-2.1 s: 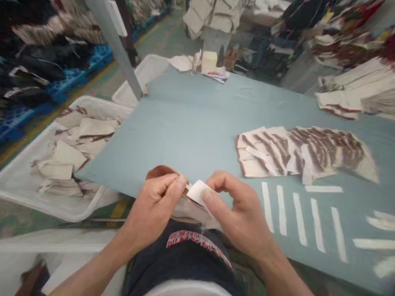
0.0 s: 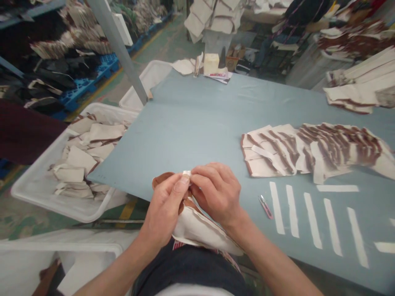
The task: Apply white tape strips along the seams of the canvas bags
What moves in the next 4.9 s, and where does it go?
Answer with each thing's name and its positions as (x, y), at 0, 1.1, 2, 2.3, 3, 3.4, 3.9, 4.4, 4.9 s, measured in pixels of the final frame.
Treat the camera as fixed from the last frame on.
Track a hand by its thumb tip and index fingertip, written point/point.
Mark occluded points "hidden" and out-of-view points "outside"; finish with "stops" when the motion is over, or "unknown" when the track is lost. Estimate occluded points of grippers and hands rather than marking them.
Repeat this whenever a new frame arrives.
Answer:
cream canvas bag with brown lining: (193, 222) (195, 222) (188, 212) (186, 204) (186, 204) (183, 199) (181, 206) (183, 207) (185, 216)
white tape strip: (187, 174) (206, 205) (202, 192) (204, 190) (203, 190) (202, 193) (196, 195) (194, 203) (200, 222)
left hand: (191, 176)/(189, 193) (189, 209)/(193, 224) (184, 184)/(187, 209) (184, 182)/(186, 205) (183, 182)/(188, 201) (190, 193)/(193, 198) (185, 200)/(188, 208) (184, 207)/(191, 213) (182, 212)/(192, 218)
right hand: (192, 177)/(187, 183) (208, 204)/(206, 206) (198, 189)/(204, 200) (198, 188)/(205, 197) (196, 186)/(202, 194) (193, 190)/(201, 197) (191, 198)/(200, 205) (193, 200)/(201, 212) (188, 206)/(198, 215)

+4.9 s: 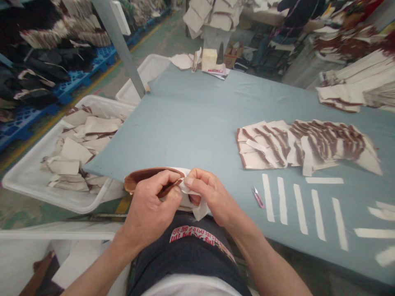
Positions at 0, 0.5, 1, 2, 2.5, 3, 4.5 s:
cream canvas bag with brown lining: (179, 191) (178, 203) (185, 205) (197, 208) (199, 207) (202, 207) (208, 255)
white tape strip: (193, 196) (193, 211) (196, 218) (196, 219) (197, 220) (198, 223) (217, 288)
left hand: (176, 187)/(186, 193) (179, 186)/(184, 198) (189, 187)/(183, 197) (185, 191)/(190, 197) (182, 197)/(199, 196) (191, 184)/(184, 203) (203, 240)/(184, 263)
right hand: (182, 180)/(191, 191) (180, 186)/(190, 196) (186, 192)/(200, 201) (206, 196)/(211, 200) (199, 195)/(207, 197) (210, 197)/(214, 202) (211, 244)/(227, 254)

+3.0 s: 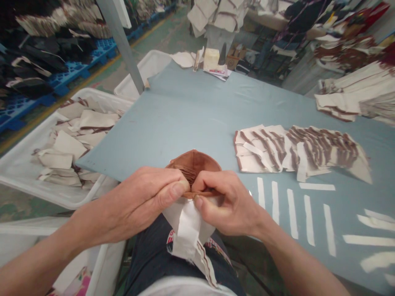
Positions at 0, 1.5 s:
cream canvas bag with brown lining: (193, 212) (194, 263)
white tape strip: (187, 229) outside
left hand: (183, 188)/(175, 206) (190, 248)/(169, 271)
right hand: (201, 202)/(205, 207) (199, 252)/(215, 263)

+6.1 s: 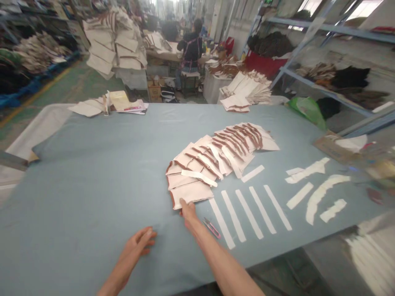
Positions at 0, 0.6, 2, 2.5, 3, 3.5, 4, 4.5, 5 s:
cream canvas bag with brown lining: (189, 186) (151, 211) outside outside outside outside outside outside hidden
left hand: (152, 228)/(152, 229) (140, 226)/(139, 230) outside outside outside outside outside outside unknown
right hand: (179, 197)/(181, 196) (142, 241)/(143, 242) outside outside outside outside outside outside unknown

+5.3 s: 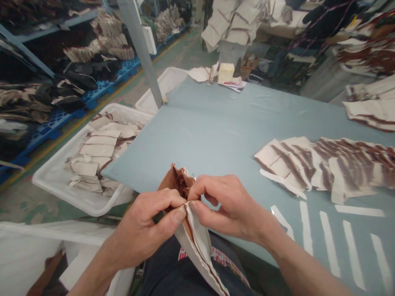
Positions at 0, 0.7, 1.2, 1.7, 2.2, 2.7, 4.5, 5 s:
cream canvas bag with brown lining: (193, 229) (194, 232) (194, 233) (189, 222) (192, 224) (200, 225) hidden hidden
left hand: (183, 208)/(184, 226) (183, 203)/(176, 219) (178, 208)/(175, 222) (176, 199)/(184, 209) (179, 205)/(204, 198) (189, 203)/(196, 210) unknown
right hand: (197, 200)/(198, 211) (192, 208)/(196, 206) (187, 210)/(196, 215) (191, 195)/(189, 204) (196, 202)/(197, 205) (212, 210)/(210, 217) (268, 180)/(265, 181) (269, 166)/(266, 168)

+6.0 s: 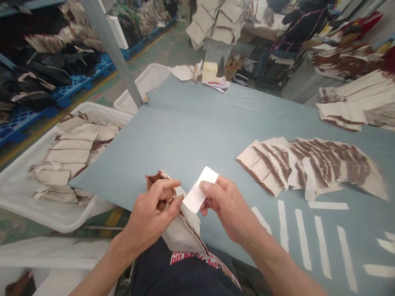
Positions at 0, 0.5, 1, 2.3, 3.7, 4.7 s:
cream canvas bag with brown lining: (178, 218) (154, 230) (159, 248) (170, 248) (150, 215) (160, 251)
white tape strip: (201, 189) (171, 206) (173, 218) (188, 208) (167, 218) (176, 223)
left hand: (176, 197)/(178, 189) (156, 214)/(165, 214) (175, 230)/(166, 238) (177, 213)/(172, 216) (159, 228)/(147, 238) (135, 198)/(161, 231)
right hand: (195, 185)/(199, 195) (164, 204)/(169, 211) (176, 213)/(173, 247) (180, 207)/(172, 204) (166, 209)/(170, 221) (176, 221)/(181, 244)

